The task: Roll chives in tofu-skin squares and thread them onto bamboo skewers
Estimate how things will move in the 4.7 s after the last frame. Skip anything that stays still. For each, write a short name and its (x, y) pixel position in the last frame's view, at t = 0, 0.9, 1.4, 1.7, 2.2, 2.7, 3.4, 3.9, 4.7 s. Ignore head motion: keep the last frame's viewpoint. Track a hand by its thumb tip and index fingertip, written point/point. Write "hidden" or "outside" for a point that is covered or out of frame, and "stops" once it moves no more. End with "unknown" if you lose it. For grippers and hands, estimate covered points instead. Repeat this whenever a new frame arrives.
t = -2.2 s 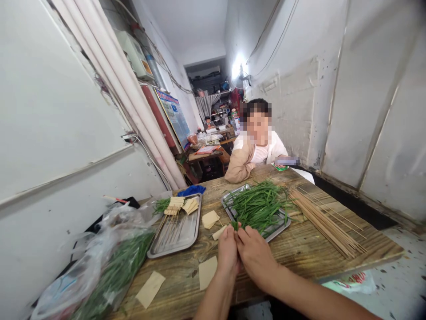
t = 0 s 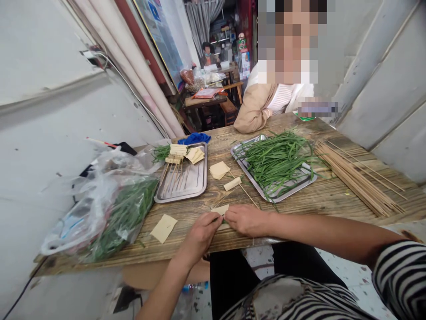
right hand: (228, 224)/(231, 223) (227, 218)/(229, 221) (227, 217)/(227, 220) (227, 217)/(228, 220) (228, 218)/(227, 221) (227, 218)/(224, 220) (224, 220)/(223, 222) (224, 218)/(223, 219) (222, 221)/(227, 222)

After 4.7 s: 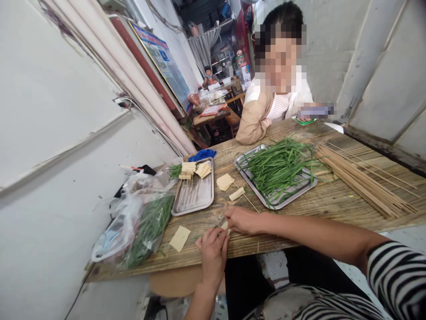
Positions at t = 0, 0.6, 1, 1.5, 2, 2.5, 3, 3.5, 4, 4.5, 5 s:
bamboo skewer with tofu-skin roll: (237, 194) (237, 194) (237, 194) (237, 194) (237, 194) (237, 194) (237, 194) (236, 194) (240, 189) (240, 242) (238, 240)
left hand: (226, 235)/(229, 232) (226, 231)/(229, 231) (225, 230)/(226, 229) (223, 231)/(224, 231) (222, 230)/(224, 230) (223, 228)/(226, 229) (224, 231)/(225, 224) (222, 230)/(226, 224) stops
right hand: (229, 230)/(234, 231) (229, 228)/(230, 226) (230, 229)/(235, 228) (229, 224)/(234, 225) (226, 227)/(232, 227) (226, 226)/(228, 225) (226, 224)/(227, 225) (244, 199)/(242, 200) (253, 194)/(250, 193) (259, 247)/(251, 245) (258, 248)/(252, 245)

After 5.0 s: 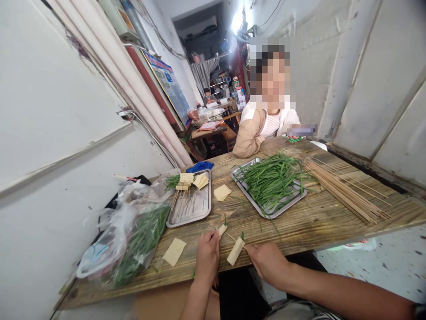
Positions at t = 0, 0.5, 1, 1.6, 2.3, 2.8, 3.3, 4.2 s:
tofu-skin square: (222, 230) (222, 230) (222, 230) (222, 230) (220, 232) (222, 230) (235, 202) (235, 201)
bamboo skewer with tofu-skin roll: (236, 251) (235, 249) (234, 249) (233, 246) (224, 238) (225, 234) (238, 204) (237, 205)
tofu-skin square: (222, 192) (222, 192) (222, 192) (222, 192) (222, 192) (222, 192) (222, 192) (217, 183)
left hand: (220, 236)/(222, 234) (220, 236)/(223, 233) (219, 236)/(223, 233) (219, 237)/(223, 233) (218, 236)/(224, 235) (222, 240)/(222, 231) (235, 207)/(236, 197) (213, 234)/(211, 225)
right hand: (255, 258)/(249, 255) (254, 257)/(248, 254) (253, 257)/(247, 253) (251, 256)/(243, 247) (237, 243)/(234, 240) (240, 242)/(235, 237) (241, 197)/(242, 200) (222, 179)/(222, 183)

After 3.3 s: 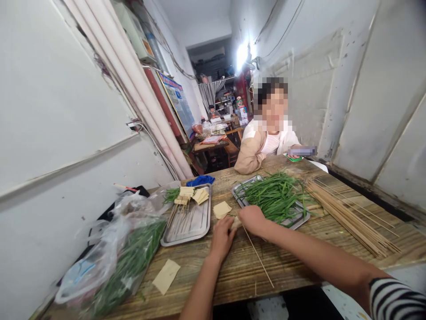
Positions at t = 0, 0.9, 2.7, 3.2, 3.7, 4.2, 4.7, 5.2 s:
tofu-skin square: (222, 209) (217, 199) hidden hidden hidden (230, 261) stops
small bunch of chives: hidden hidden hidden hidden (269, 199) (267, 212) (276, 213) (278, 217)
left hand: (235, 227)/(236, 216) (210, 257)/(208, 246) unknown
right hand: (241, 216)/(242, 219) (222, 195)/(222, 199) (278, 204)/(274, 207) (274, 199)/(273, 202) (272, 197)/(274, 202) (271, 208)/(271, 212) (271, 209)/(274, 214) (280, 213)/(282, 219)

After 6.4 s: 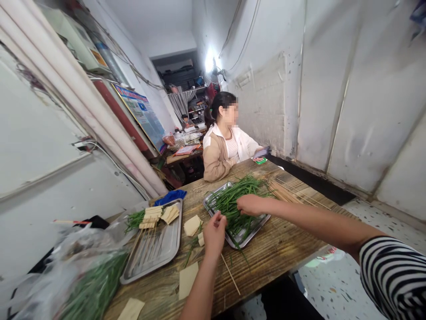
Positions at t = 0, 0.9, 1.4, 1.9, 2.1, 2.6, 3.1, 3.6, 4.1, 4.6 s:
small bunch of chives: (233, 216) (224, 221) (213, 232) (202, 247) (199, 248) (191, 251) (191, 265) (177, 293) (163, 309) (160, 311)
left hand: (227, 216)/(224, 213) (216, 227)/(218, 236) (210, 236)/(215, 240) (201, 252)/(209, 251) (199, 256)/(206, 253) (191, 254)/(197, 243) (184, 261)/(187, 243) (183, 265)/(189, 272) (178, 281)/(179, 294) (176, 280)/(177, 293)
right hand: (243, 214)/(242, 213) (232, 217)/(228, 214) (217, 236)/(221, 235) (212, 246)/(214, 246) (213, 248)/(214, 249) (191, 252)/(194, 254) (186, 257)/(190, 261) (180, 272)/(183, 273) (181, 281)/(179, 276) (181, 283)/(178, 286)

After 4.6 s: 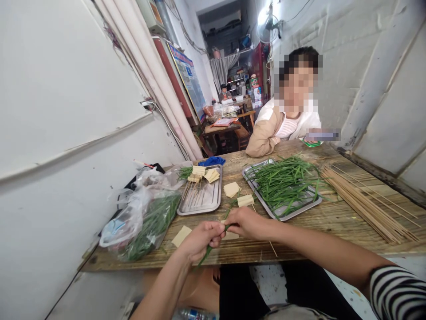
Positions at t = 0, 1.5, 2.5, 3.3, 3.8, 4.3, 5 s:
tofu-skin square: (230, 234) (227, 224) (225, 230) stops
left hand: (228, 225)/(226, 235) (227, 243)/(231, 232) (225, 238)/(230, 236) (228, 239)/(230, 234) (229, 234)/(230, 237) (228, 234)/(228, 230) (225, 234)/(229, 236)
right hand: (228, 230)/(225, 231) (233, 238)/(236, 238) (232, 236)/(230, 237) unknown

